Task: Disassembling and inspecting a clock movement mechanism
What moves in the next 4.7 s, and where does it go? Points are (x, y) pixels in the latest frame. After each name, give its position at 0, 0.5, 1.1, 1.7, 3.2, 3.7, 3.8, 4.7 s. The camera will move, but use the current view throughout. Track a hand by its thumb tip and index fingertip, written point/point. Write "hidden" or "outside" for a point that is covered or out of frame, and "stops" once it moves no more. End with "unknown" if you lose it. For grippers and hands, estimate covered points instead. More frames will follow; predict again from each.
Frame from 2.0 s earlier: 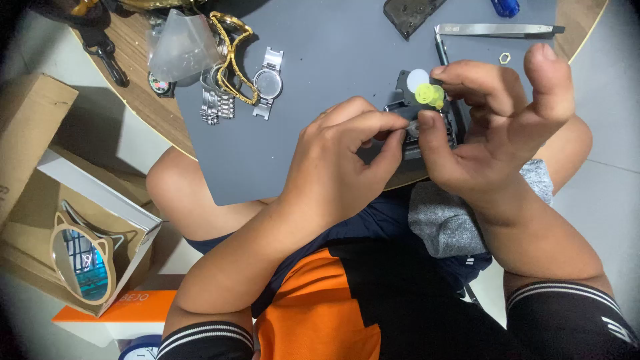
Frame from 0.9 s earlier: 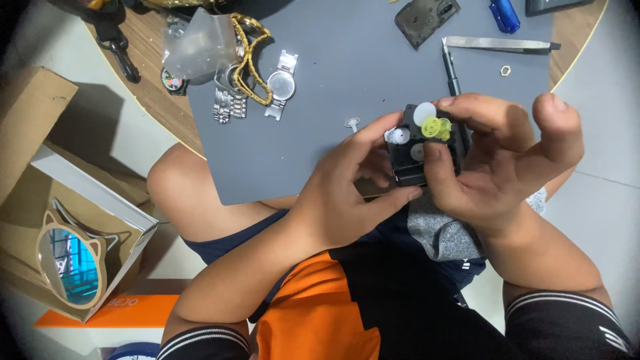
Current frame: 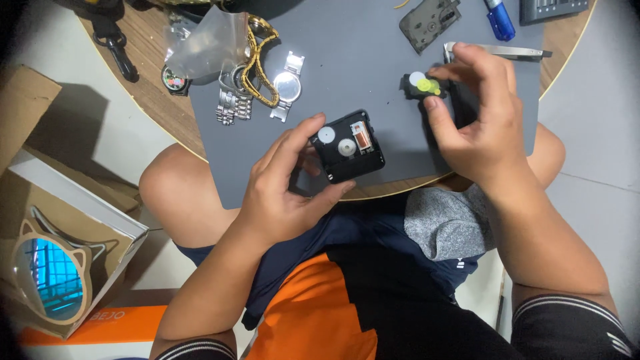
black clock movement case: (347, 147) (348, 147) (354, 150) (381, 158) (375, 156) (379, 155) stops
white plastic gear: (326, 134) (327, 135) (333, 139) (367, 144) (370, 150) (370, 151) (372, 151) (376, 156)
copper coil assembly: (362, 137) (363, 137) (368, 142) hidden hidden (399, 141) (399, 135) (404, 128)
left hand: (346, 184)/(322, 119) (349, 184)/(322, 119) (348, 186)/(330, 124) (375, 192)/(368, 126) (378, 186)/(364, 111) (378, 190)/(366, 112) (380, 189)/(368, 109) (381, 178)/(372, 128)
right hand: (436, 99)/(461, 46) (438, 95)/(446, 58) (446, 104)/(459, 58) (386, 150)/(377, 137) (389, 151)/(386, 146) (394, 151)/(385, 143) (403, 158)/(384, 146) (392, 149)/(385, 149)

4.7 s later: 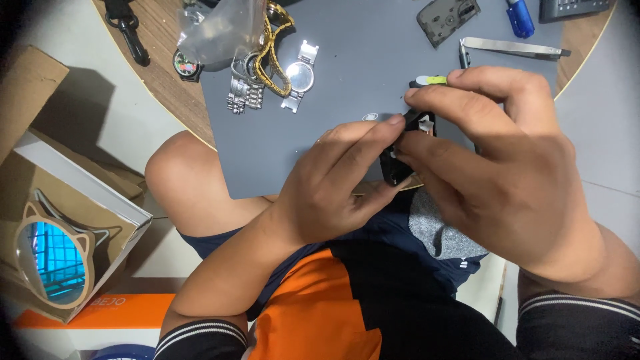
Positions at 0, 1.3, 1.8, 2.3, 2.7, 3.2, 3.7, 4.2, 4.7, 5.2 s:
black clock movement case: (403, 152) (402, 148) (330, 131) (383, 155) (395, 160) (397, 160) (400, 158) (416, 150) (431, 144) (429, 151)
small translucent gear: (371, 117) hidden hidden (412, 148) (407, 154) (412, 153) (413, 155) (416, 149) (431, 145) (430, 153)
white plastic gear: (397, 152) (387, 151) (318, 135) (370, 156) (384, 161) (385, 160) (389, 159) (400, 150) (415, 146) (415, 151)
copper coil assembly: (427, 124) (418, 137) (349, 118) (401, 143) (412, 139) (416, 138) (420, 136) (439, 129) (454, 117) (452, 120)
left hand: (398, 175)/(395, 123) (393, 188)/(376, 116) (338, 174)/(297, 99) (378, 197)/(358, 120) (389, 202)/(372, 128) (392, 202)/(375, 126) (397, 201)/(377, 123) (407, 204)/(393, 104) (426, 200)/(408, 98) (421, 202)/(411, 109)
right hand: (414, 145)/(408, 145) (467, 150)/(427, 140) (377, 138)/(364, 114) (407, 159)/(420, 157) (398, 165)/(413, 170) (415, 162)/(416, 165) (416, 163)/(412, 171) (455, 160)/(433, 153) (481, 144)/(479, 149) (475, 153)/(441, 153)

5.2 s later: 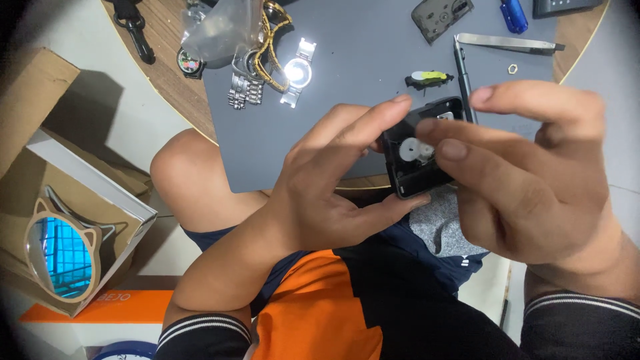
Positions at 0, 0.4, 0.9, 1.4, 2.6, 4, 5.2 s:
black clock movement case: (424, 149) (420, 151) (421, 158) (401, 156) (372, 164) (414, 150) (412, 154)
black plate with yellow-green and white gears: (428, 78) (428, 78) (428, 78) (428, 78) (433, 81) (423, 151) (421, 154)
small translucent gear: (424, 150) (421, 155) (422, 160) (400, 156) (372, 164) hidden hidden
white plastic gear: (410, 149) (407, 152) (409, 159) (385, 156) (360, 161) hidden hidden
copper coil assembly: (446, 118) (441, 125) (431, 136) (421, 146) (390, 159) (434, 132) (432, 137)
left hand: (417, 200)/(405, 106) (412, 198)/(403, 110) (409, 204)/(405, 123) (388, 199)/(378, 117) (356, 203)/(357, 128) (397, 200)/(395, 110) (397, 200)/(397, 118)
right hand: (470, 151)/(436, 151) (460, 159)/(428, 154) (463, 156)/(442, 163) (539, 115)/(584, 87) (451, 88)/(458, 72) (450, 158)/(458, 167) (448, 162)/(453, 171)

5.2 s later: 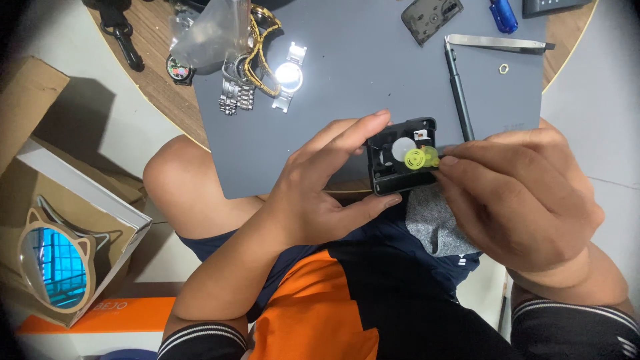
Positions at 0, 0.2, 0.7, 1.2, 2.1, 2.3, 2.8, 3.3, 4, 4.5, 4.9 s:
black clock movement case: (403, 155) (403, 156) (403, 157) (402, 157) (405, 159) (402, 154) (402, 156) (400, 157) (406, 157) (424, 150) (437, 153)
black plate with yellow-green and white gears: (412, 155) (411, 155) (405, 162) (404, 163) (405, 156) (403, 151) (403, 152) (404, 158) (418, 156) (431, 149) (445, 138)
white plastic gear: hidden hidden hidden hidden hidden hidden hidden hidden (387, 155) (396, 149) (408, 153)
left hand: (390, 201)/(386, 120) (390, 201)/(386, 120) (390, 202)/(387, 121) (389, 201)/(385, 121) (391, 205)/(388, 116) (388, 202)/(384, 111) (387, 202)/(384, 111) (386, 204)/(383, 117) (392, 204)/(386, 113) (404, 205)/(399, 97) (418, 213)/(414, 88)
right hand: (439, 163)/(444, 172) (437, 163)/(439, 175) (445, 170)/(441, 166) (446, 176)/(437, 176) (453, 194)/(458, 110) (445, 189)/(435, 120) (423, 184)/(422, 117) (417, 181)/(435, 122) (425, 188)/(458, 122) (454, 177)/(506, 95) (464, 167)/(541, 97)

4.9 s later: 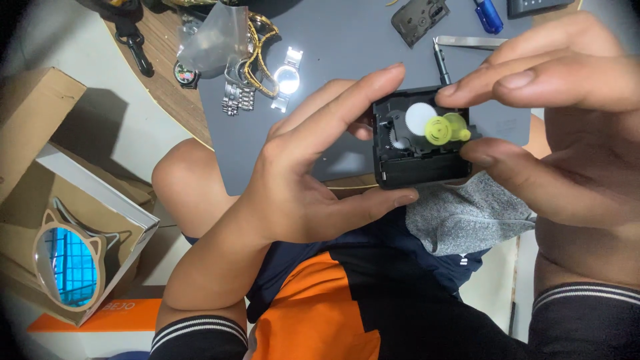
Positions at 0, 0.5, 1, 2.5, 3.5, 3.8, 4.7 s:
black clock movement case: (422, 137) (428, 136) (432, 130) (405, 103) (391, 100) (389, 100) (388, 104)
black plate with yellow-green and white gears: (431, 126) (444, 132) (438, 120) (415, 90) (396, 83) (397, 79) (391, 86)
copper coil assembly: hidden hidden (472, 118) (431, 93) (412, 89) stops
left hand: (408, 197)/(397, 76) (417, 197)/(402, 68) (418, 197)/(406, 62) (389, 157)/(386, 53) (375, 151)/(372, 57) (374, 153)/(369, 57) (373, 157)/(365, 61)
right hand: (450, 153)/(511, 80) (466, 154)/(539, 83) (479, 161)/(538, 75) (419, 135)/(486, 50) (405, 122)/(476, 48) (411, 120)/(463, 68) (420, 127)/(479, 66)

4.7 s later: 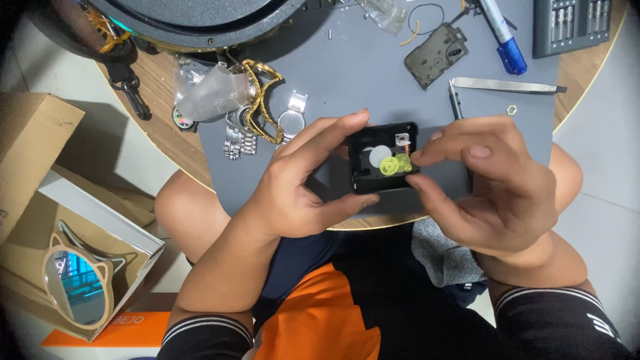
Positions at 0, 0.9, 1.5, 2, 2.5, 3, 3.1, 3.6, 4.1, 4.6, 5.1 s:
black clock movement case: (384, 157) (383, 151) (349, 108) (364, 121) (381, 142) (390, 152) (390, 152) (389, 153) (392, 159) (395, 165) (396, 167)
black plate with yellow-green and white gears: (386, 162) (403, 163) (413, 145) (415, 140) (427, 146) stops
small translucent gear: hidden hidden (350, 109) (364, 121) (382, 143) (390, 152) (390, 152) (390, 153) (394, 159) (396, 165) (397, 168)
white plastic gear: hidden (369, 151) (336, 112) (351, 122) (368, 142) (378, 151) (378, 150) (378, 152) (382, 157) (384, 162) (386, 166)
copper coil assembly: (404, 146) (403, 135) (367, 96) (384, 110) (401, 136) (410, 145) (410, 146) (410, 149) (414, 156) (414, 163) (417, 166)
left hand: (369, 202)/(362, 119) (372, 196)/(364, 111) (354, 154)/(315, 75) (361, 165)/(336, 84) (370, 185)/(364, 102) (375, 192)/(377, 114) (376, 191)/(375, 114) (374, 193)/(379, 120) (376, 197)/(381, 123) (378, 202)/(385, 130) (379, 203)/(386, 134)
right hand: (414, 178)/(469, 147) (428, 173)/(509, 146) (433, 160)/(469, 127) (432, 151)/(453, 119) (468, 149)/(504, 107) (421, 163)/(421, 127) (422, 167)/(421, 120) (418, 164)/(400, 121) (426, 175)/(415, 132) (426, 174)/(417, 150) (428, 184)/(430, 160)

